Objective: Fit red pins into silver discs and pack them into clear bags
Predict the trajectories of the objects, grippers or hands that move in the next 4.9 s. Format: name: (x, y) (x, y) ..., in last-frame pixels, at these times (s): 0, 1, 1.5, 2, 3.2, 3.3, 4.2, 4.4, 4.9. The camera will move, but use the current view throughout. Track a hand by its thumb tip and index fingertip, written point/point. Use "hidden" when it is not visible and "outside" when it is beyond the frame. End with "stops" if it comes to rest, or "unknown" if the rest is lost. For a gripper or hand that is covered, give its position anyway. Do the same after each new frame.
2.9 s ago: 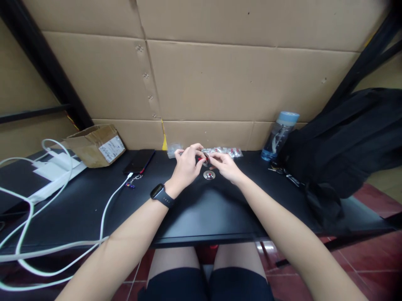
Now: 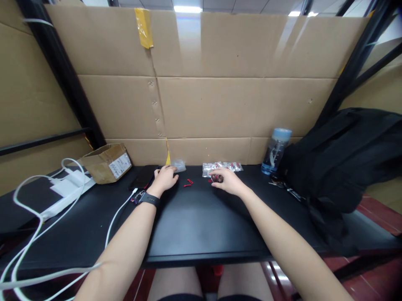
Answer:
silver disc: (217, 178) (220, 177) (220, 177) (221, 176) (224, 176) (224, 177) (220, 187) (219, 188) (214, 190)
clear plastic bag: (179, 166) (183, 161) (183, 164) (185, 171) (200, 180) (202, 181) (205, 186) stops
left hand: (177, 176)/(179, 171) (177, 169)/(181, 158) (177, 166)/(180, 160) (181, 166)/(177, 168) (209, 200)/(211, 190) (207, 202)/(210, 190) (200, 209)/(210, 198) stops
right hand: (213, 185)/(208, 176) (214, 183)/(210, 174) (215, 182)/(211, 173) (216, 182)/(212, 173) (220, 183)/(216, 173) (220, 185)/(215, 175) (216, 200)/(219, 192) (215, 200)/(218, 193) (216, 197)/(213, 192)

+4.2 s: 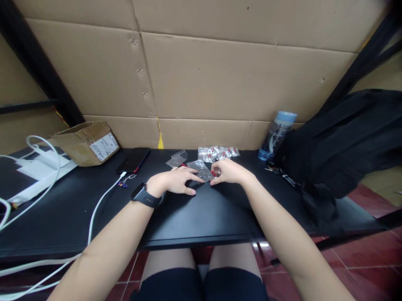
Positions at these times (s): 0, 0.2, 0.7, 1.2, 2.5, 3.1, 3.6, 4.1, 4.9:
clear plastic bag: (200, 171) (201, 170) (199, 171) (201, 173) (202, 168) (204, 161) (203, 165) (237, 152) (237, 154)
left hand: (194, 194)/(204, 183) (194, 195)/(206, 184) (195, 196)/(206, 184) (194, 199)/(207, 184) (191, 165)/(191, 162) (196, 167)/(201, 157) (194, 166)/(196, 155) (192, 159)/(194, 149) (181, 152)/(182, 146)
right hand: (211, 185)/(214, 177) (210, 185)/(213, 178) (211, 182)/(208, 177) (205, 171)/(205, 164) (209, 167)/(211, 165) (207, 170)/(203, 161) (205, 168)/(205, 158) (238, 154)/(239, 146) (233, 158)/(242, 155)

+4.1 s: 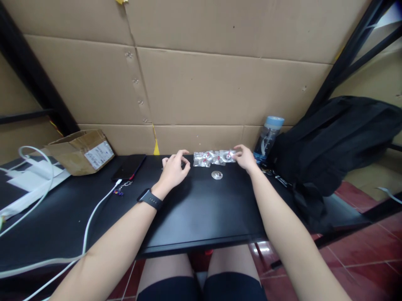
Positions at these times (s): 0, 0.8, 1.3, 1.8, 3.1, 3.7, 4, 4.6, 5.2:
silver disc: (217, 175) (217, 175) (217, 175) (217, 175) (216, 174) (213, 163) (200, 162) stops
red pin: hidden (181, 171) (181, 171) (181, 171) (187, 168) (195, 165) (195, 163) (197, 164) (198, 164)
clear plastic bag: (175, 163) (178, 161) (175, 164) (181, 159) (186, 158) stops
left hand: (188, 164)/(189, 154) (177, 157)/(177, 152) (170, 163)/(174, 161) (176, 158)/(179, 159) (186, 168)/(186, 169) (195, 165)/(195, 166) (196, 162)/(197, 162) (196, 164)/(196, 164) (197, 165)/(198, 165)
right hand: (233, 157)/(233, 150) (228, 161)/(237, 158) (229, 161)/(236, 159) (230, 160)/(235, 157) (219, 180)/(212, 171) (210, 171)/(205, 161) (199, 170)/(200, 156) (198, 170)/(200, 162) (199, 164)/(200, 167)

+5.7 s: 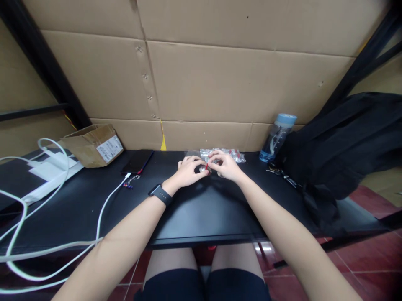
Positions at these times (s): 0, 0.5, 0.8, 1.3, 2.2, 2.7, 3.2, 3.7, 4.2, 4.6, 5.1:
silver disc: (207, 167) (208, 175) (208, 175) (208, 175) (208, 175) (208, 175) (208, 175) (208, 175) (208, 175) (205, 177) (203, 178)
silver disc: (222, 175) (222, 175) (222, 174) (223, 173) (212, 159) (208, 158) (205, 157) (205, 161) (204, 169) (199, 167) (198, 166)
red pin: hidden (185, 170) (186, 171) (188, 167) (202, 159) (204, 159) (202, 158) (204, 162) (201, 167) (194, 166) (193, 163)
left hand: (209, 172)/(207, 167) (182, 173)/(182, 170) (185, 171)/(185, 171) (187, 167)/(187, 168) (203, 160)/(204, 160) (205, 159)/(205, 159) (203, 158)/(204, 158) (200, 153)/(202, 155) (203, 168)/(203, 168) (197, 165)/(197, 166) (196, 165)/(196, 167)
right hand: (207, 164)/(208, 166) (215, 172)/(213, 167) (221, 179)/(222, 172) (223, 179)/(221, 169) (208, 169)/(207, 156) (206, 167)/(205, 153) (207, 164)/(206, 157) (207, 162)/(208, 164) (207, 165)/(206, 166) (208, 176)/(205, 173) (206, 178)/(202, 176)

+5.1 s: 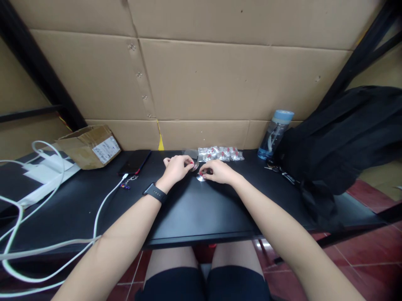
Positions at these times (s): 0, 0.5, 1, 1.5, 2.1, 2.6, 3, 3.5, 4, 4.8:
silver disc: (201, 177) (205, 161) (204, 164) (214, 158) (217, 155) (216, 166) (215, 173) (208, 175) hidden hidden
red pin: (202, 173) (208, 158) hidden hidden hidden hidden hidden hidden hidden hidden
clear plastic bag: (191, 154) (191, 154) (191, 154) (191, 154) (190, 158) (197, 167) (201, 172) stops
left hand: (193, 164)/(194, 166) (198, 161)/(196, 161) (200, 163)/(199, 164) (186, 155)/(180, 142) (190, 167)/(192, 162) (191, 182)/(204, 178) (189, 185)/(206, 184) (191, 187)/(205, 185) (192, 190)/(207, 187) (196, 176)/(195, 175)
right hand: (204, 176)/(200, 175) (203, 160)/(204, 161) (202, 162)/(201, 156) (204, 165)/(204, 154) (209, 162)/(209, 152) (211, 177)/(211, 169) (212, 186)/(214, 177) (211, 182)/(206, 171) (203, 173)/(202, 162) (207, 175)/(207, 174)

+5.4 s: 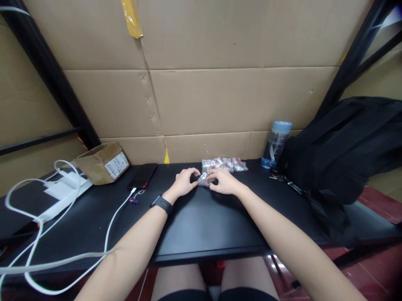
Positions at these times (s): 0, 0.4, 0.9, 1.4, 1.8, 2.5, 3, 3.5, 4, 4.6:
clear plastic bag: (203, 179) (206, 179) (207, 179) (206, 179) (206, 178) (219, 181) (223, 170) stops
left hand: (196, 183)/(200, 176) (198, 184)/(203, 174) (200, 184)/(204, 179) (200, 183)/(203, 176) (198, 181)/(200, 171) (205, 183)/(206, 175) (201, 185)/(202, 179) (196, 195)/(198, 185) (199, 196)/(200, 184) (200, 185)/(198, 175)
right hand: (210, 185)/(205, 182) (208, 187)/(203, 177) (209, 186)/(205, 179) (212, 182)/(207, 177) (211, 182)/(209, 172) (220, 180)/(220, 172) (228, 172)/(229, 168) (237, 195)/(237, 185) unknown

